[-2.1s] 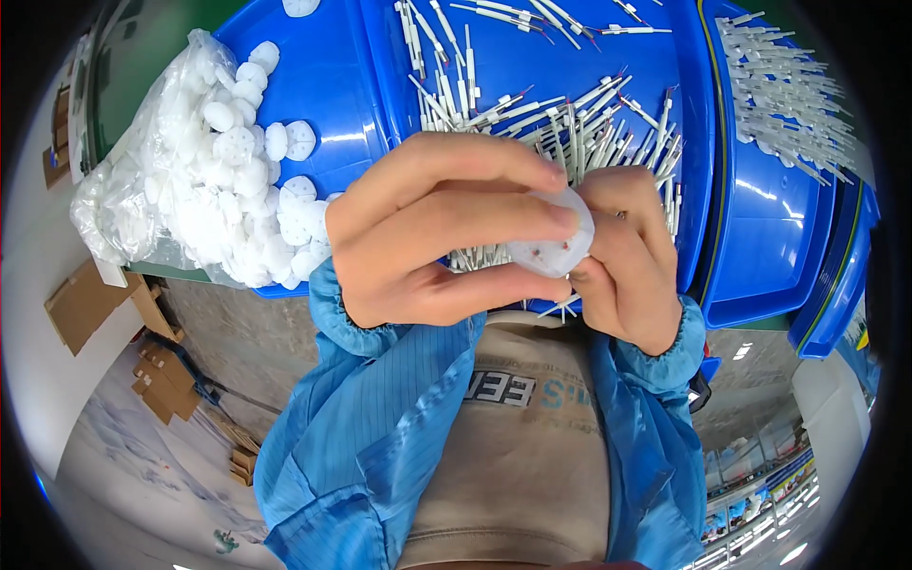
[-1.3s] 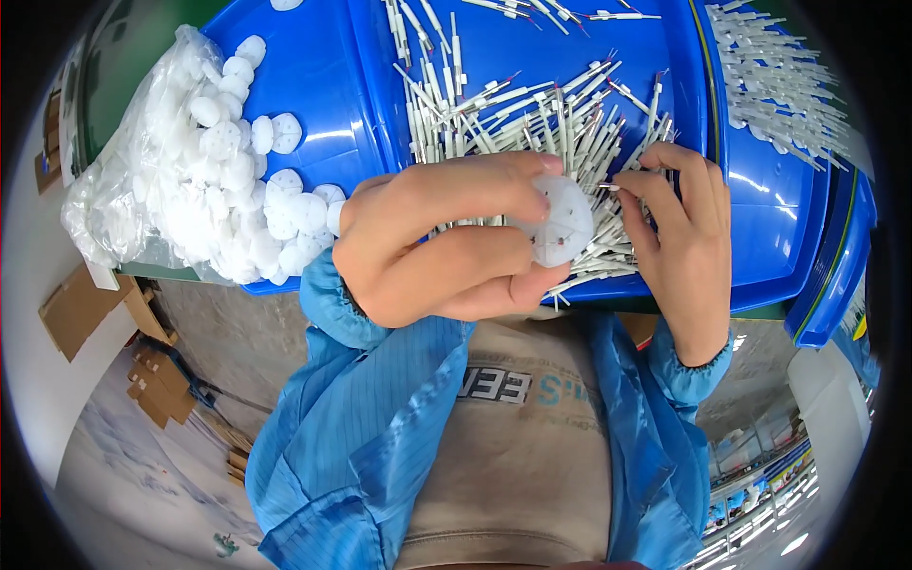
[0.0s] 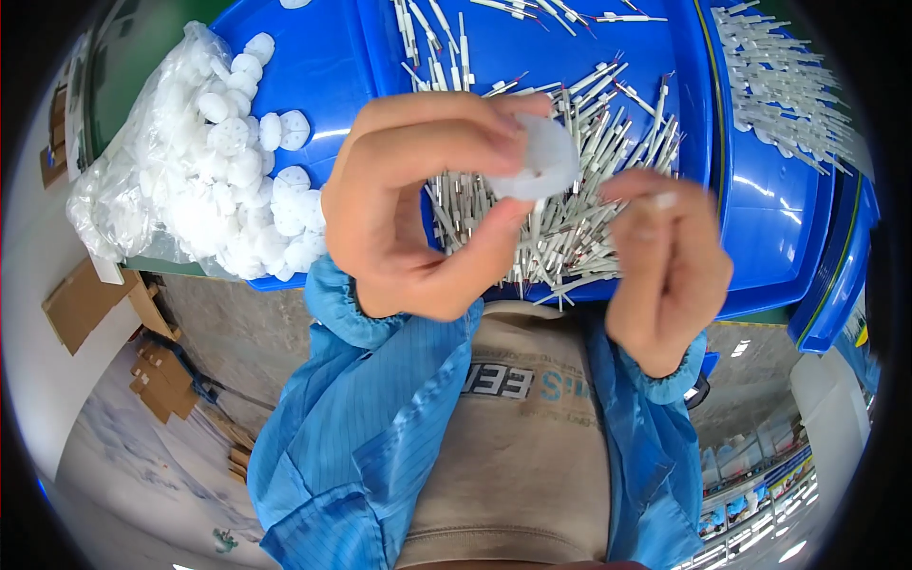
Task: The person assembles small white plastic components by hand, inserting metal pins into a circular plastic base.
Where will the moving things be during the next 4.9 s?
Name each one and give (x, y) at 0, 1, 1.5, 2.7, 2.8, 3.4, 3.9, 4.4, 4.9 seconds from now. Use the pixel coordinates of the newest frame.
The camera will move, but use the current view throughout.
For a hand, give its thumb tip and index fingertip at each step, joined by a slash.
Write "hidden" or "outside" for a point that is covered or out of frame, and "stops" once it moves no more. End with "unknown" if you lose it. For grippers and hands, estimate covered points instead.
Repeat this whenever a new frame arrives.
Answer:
round white plastic base with pins: (537, 157) (559, 153) (562, 161) (516, 166) (514, 171) (534, 165) (547, 167) (531, 169) (524, 155)
white-sleeved metal pin: (661, 202) (624, 254) (641, 255) (551, 216) (549, 228) (592, 222) (595, 223) (584, 242) (571, 214)
left hand: (522, 198)/(484, 143) (540, 194)/(518, 204) (553, 203)/(512, 219) (480, 216)/(470, 139) (479, 208)/(476, 134) (514, 221)/(512, 144) (528, 215)/(499, 144) (510, 215)/(483, 143) (503, 193)/(476, 134)
right hand: (629, 202)/(618, 189) (578, 206)/(593, 180) (587, 212)/(597, 178) (532, 219)/(553, 203) (507, 240)/(532, 217) (547, 219)/(565, 209) (572, 220)/(569, 209) (535, 241)/(565, 219) (521, 211)/(546, 192)

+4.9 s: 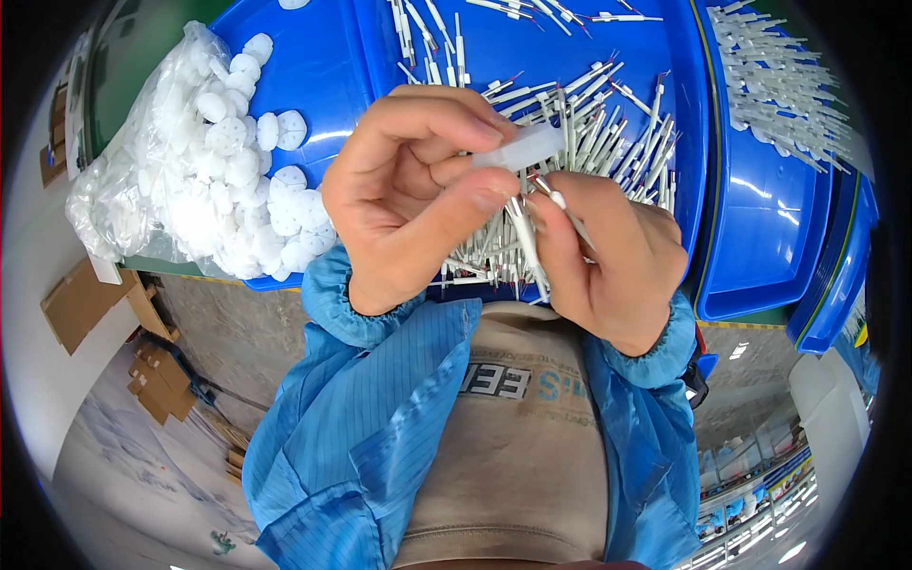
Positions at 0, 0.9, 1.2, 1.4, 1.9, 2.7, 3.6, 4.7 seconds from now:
round white plastic base with pins: (519, 151) (521, 176) (527, 192) (550, 230) (576, 227) (495, 120) (518, 151) (532, 180)
white-sleeved metal pin: (566, 211) (556, 205) (549, 228) hidden hidden hidden hidden hidden
white-sleeved metal pin: hidden hidden hidden hidden hidden (623, 164) (582, 204) (574, 201)
left hand: (497, 189)/(470, 129) (504, 227)/(470, 157) (506, 267)/(474, 174) (518, 283)/(512, 201) (550, 267)/(556, 248) (463, 156)/(459, 87) (484, 187)/(491, 133) (540, 234)/(515, 164)
right hand: (515, 208)/(541, 189) (527, 233)/(523, 219) (519, 217)/(528, 186) (523, 267)/(543, 222) (574, 270)/(592, 241) (635, 164)/(646, 152) (550, 207)/(565, 202) (560, 217)/(557, 211)

